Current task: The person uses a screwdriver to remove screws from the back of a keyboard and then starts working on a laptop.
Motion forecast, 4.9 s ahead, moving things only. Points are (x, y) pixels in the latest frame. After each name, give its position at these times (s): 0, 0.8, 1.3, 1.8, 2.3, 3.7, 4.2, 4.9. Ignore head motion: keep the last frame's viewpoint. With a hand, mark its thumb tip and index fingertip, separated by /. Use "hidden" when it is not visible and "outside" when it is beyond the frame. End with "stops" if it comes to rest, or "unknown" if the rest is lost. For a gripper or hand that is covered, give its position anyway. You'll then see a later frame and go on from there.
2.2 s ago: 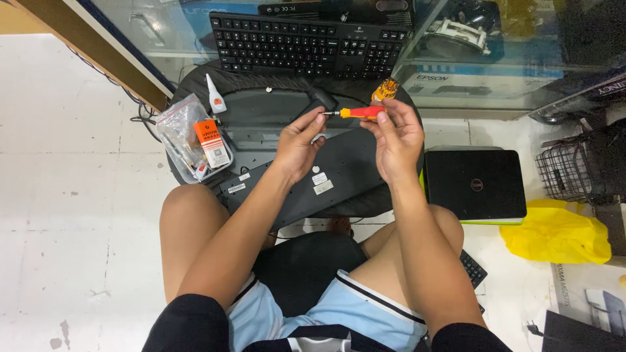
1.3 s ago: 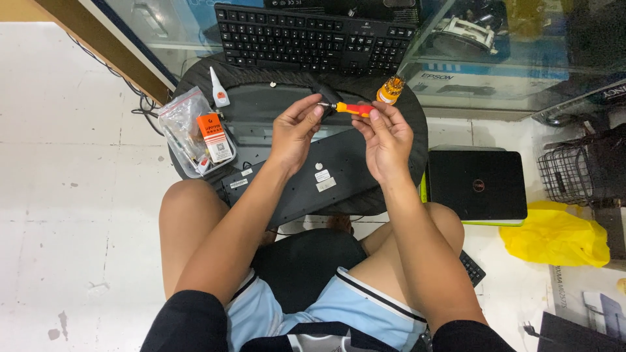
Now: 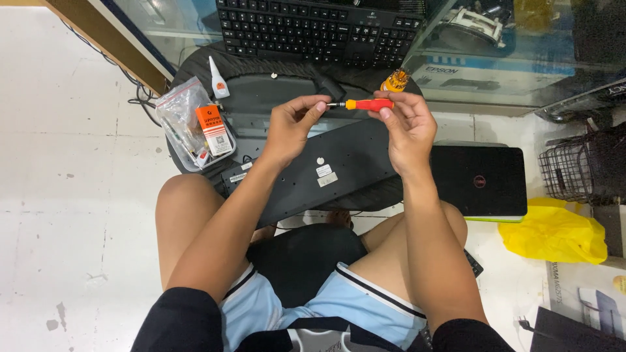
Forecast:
red and yellow screwdriver: (362, 105) (361, 105) (361, 103) (362, 107) (359, 111) (337, 124) (330, 126) (327, 128)
left hand: (327, 104)/(329, 97) (328, 108)/(328, 95) (329, 107)/(323, 88) (328, 112)/(327, 104) (331, 123)/(328, 116) (311, 151)/(323, 123) (312, 154)/(319, 123) (317, 146)/(318, 135)
right hand: (382, 108)/(391, 94) (388, 102)/(391, 97) (390, 102)/(392, 97) (386, 104)/(392, 96) (379, 103)/(384, 96) (341, 120)/(343, 109) (333, 122)/(335, 111) (327, 126)/(325, 113)

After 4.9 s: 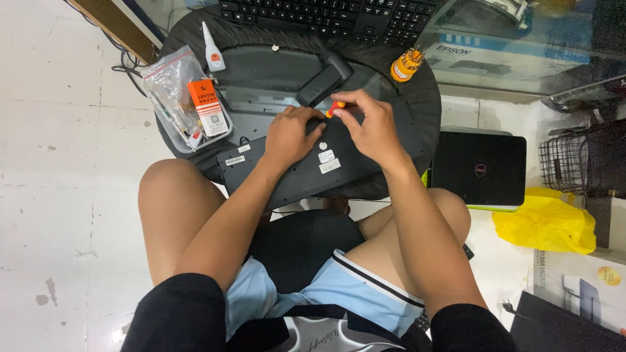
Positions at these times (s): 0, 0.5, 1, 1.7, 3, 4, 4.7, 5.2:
red and yellow screwdriver: (334, 110) (338, 108) (334, 99) (334, 110) (332, 106) (333, 110) (342, 126) (349, 153)
black keyboard with white stickers: (323, 156) (323, 156) (323, 156) (324, 156) (319, 156) (320, 157) (322, 158) (321, 176)
left hand: (320, 128)/(322, 116) (319, 124)/(323, 118) (329, 112)/(329, 90) (328, 138)/(325, 108) (328, 136)/(317, 118) (328, 136)/(316, 117) (333, 142)/(317, 125) (329, 147)/(327, 131)
right hand: (335, 108)/(334, 94) (335, 100)/(351, 95) (321, 101)/(342, 100) (333, 102)/(329, 99) (331, 98)/(336, 91) (332, 101)/(335, 99) (345, 132)/(340, 123) (348, 158)/(353, 149)

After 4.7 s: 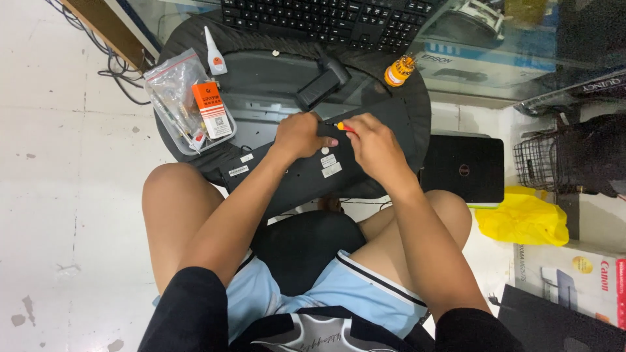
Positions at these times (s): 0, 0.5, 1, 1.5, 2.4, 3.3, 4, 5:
red and yellow screwdriver: (345, 127) (355, 152) (364, 164) (363, 169) (359, 163) (354, 157) (352, 154) (367, 157)
black keyboard with white stickers: (325, 159) (329, 173) (329, 179) (332, 177) (328, 179) (330, 177) (328, 176) (328, 162)
left hand: (334, 144)/(317, 128) (334, 147)/(330, 132) (338, 155)/(334, 140) (344, 158)/(340, 146) (343, 160)/(343, 142) (342, 157)/(337, 145) (340, 156)/(338, 138) (332, 136)/(327, 126)
right hand: (348, 133)/(343, 125) (354, 157)/(359, 148) (360, 167)/(366, 156) (367, 161)/(364, 158) (357, 170)/(361, 161) (357, 157)/(351, 156) (355, 154)/(350, 151) (358, 155)/(363, 142)

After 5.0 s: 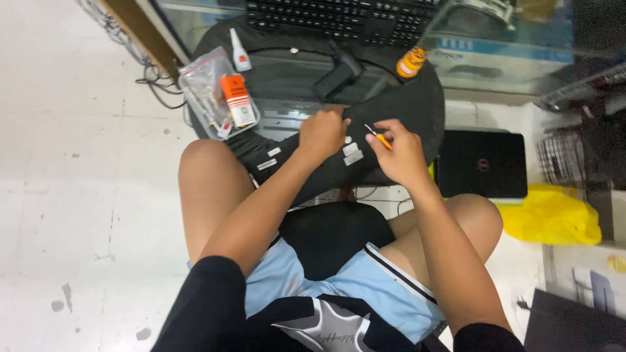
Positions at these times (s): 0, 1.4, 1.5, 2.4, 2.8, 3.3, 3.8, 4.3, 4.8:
red and yellow screwdriver: (381, 140) (368, 109) (365, 110) (327, 117) (326, 117) (324, 124) (319, 136) (321, 130) (307, 141)
left hand: (348, 123)/(342, 114) (345, 108)/(337, 94) (347, 106)/(339, 92) (294, 105)/(294, 96) (301, 111)/(297, 98) (298, 124)/(292, 104) (289, 135)/(286, 111) (289, 131)/(285, 107) (290, 156)/(284, 140)
right hand: (372, 138)/(377, 126) (354, 109)/(355, 103) (350, 108)/(352, 101) (311, 114)/(302, 102) (311, 115)/(300, 104) (310, 123)/(299, 116) (308, 130)/(294, 127) (307, 128)/(297, 121) (300, 141)/(294, 137)

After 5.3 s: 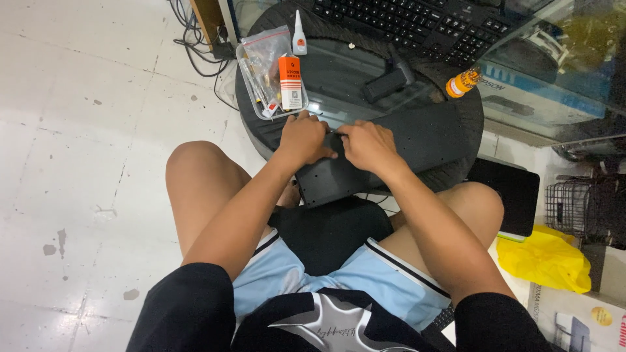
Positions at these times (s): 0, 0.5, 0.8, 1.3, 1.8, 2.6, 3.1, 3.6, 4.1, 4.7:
red and yellow screwdriver: (342, 135) (344, 128) (345, 123) (336, 114) (347, 119) (346, 122) (348, 123) (344, 124) (346, 124) (352, 124)
left hand: (332, 154)/(325, 132) (330, 147)/(331, 132) (330, 141)/(331, 130) (327, 125)/(334, 106) (341, 152)/(331, 131) (342, 152)/(329, 134) (342, 153)/(331, 133) (342, 153)/(331, 133) (340, 149)/(330, 129) (327, 134)/(327, 133)
right hand: (345, 136)/(341, 132) (344, 126)/(351, 129) (345, 129)/(338, 114) (340, 120)/(338, 112) (354, 113)/(349, 106) (335, 125)/(350, 119) (351, 120)/(357, 115) (348, 120)/(342, 117) (352, 119)/(346, 116) (352, 122)/(356, 117)

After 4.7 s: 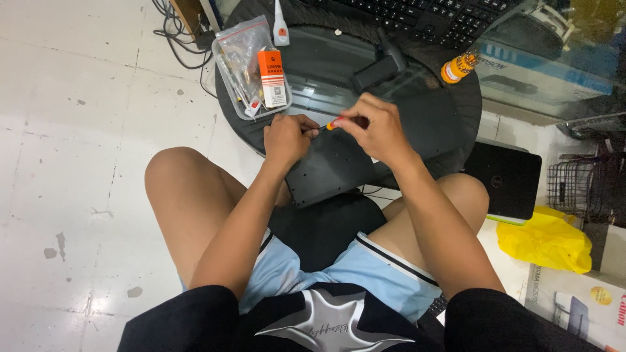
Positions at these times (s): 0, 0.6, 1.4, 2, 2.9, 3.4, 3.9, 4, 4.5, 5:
red and yellow screwdriver: (336, 123) (326, 123) (339, 125) (455, 118) (414, 175) (412, 178) (488, 157) (482, 155) (473, 150) (475, 164)
left hand: (315, 131)/(315, 129) (314, 131)/(315, 129) (306, 117)/(307, 111) (318, 112)/(313, 110) (402, 177)/(407, 164) (397, 178)/(401, 165) (394, 176)/(405, 149) (394, 176)/(403, 149) (393, 177)/(405, 153) (447, 175)/(443, 178)
right hand: (337, 120)/(341, 116) (324, 123)/(318, 114) (336, 123)/(344, 113) (482, 106)/(482, 100) (396, 170)/(396, 166) (397, 177)/(396, 172) (476, 150)/(478, 145) (472, 147)/(472, 143) (466, 144)/(466, 139) (464, 159)/(464, 155)

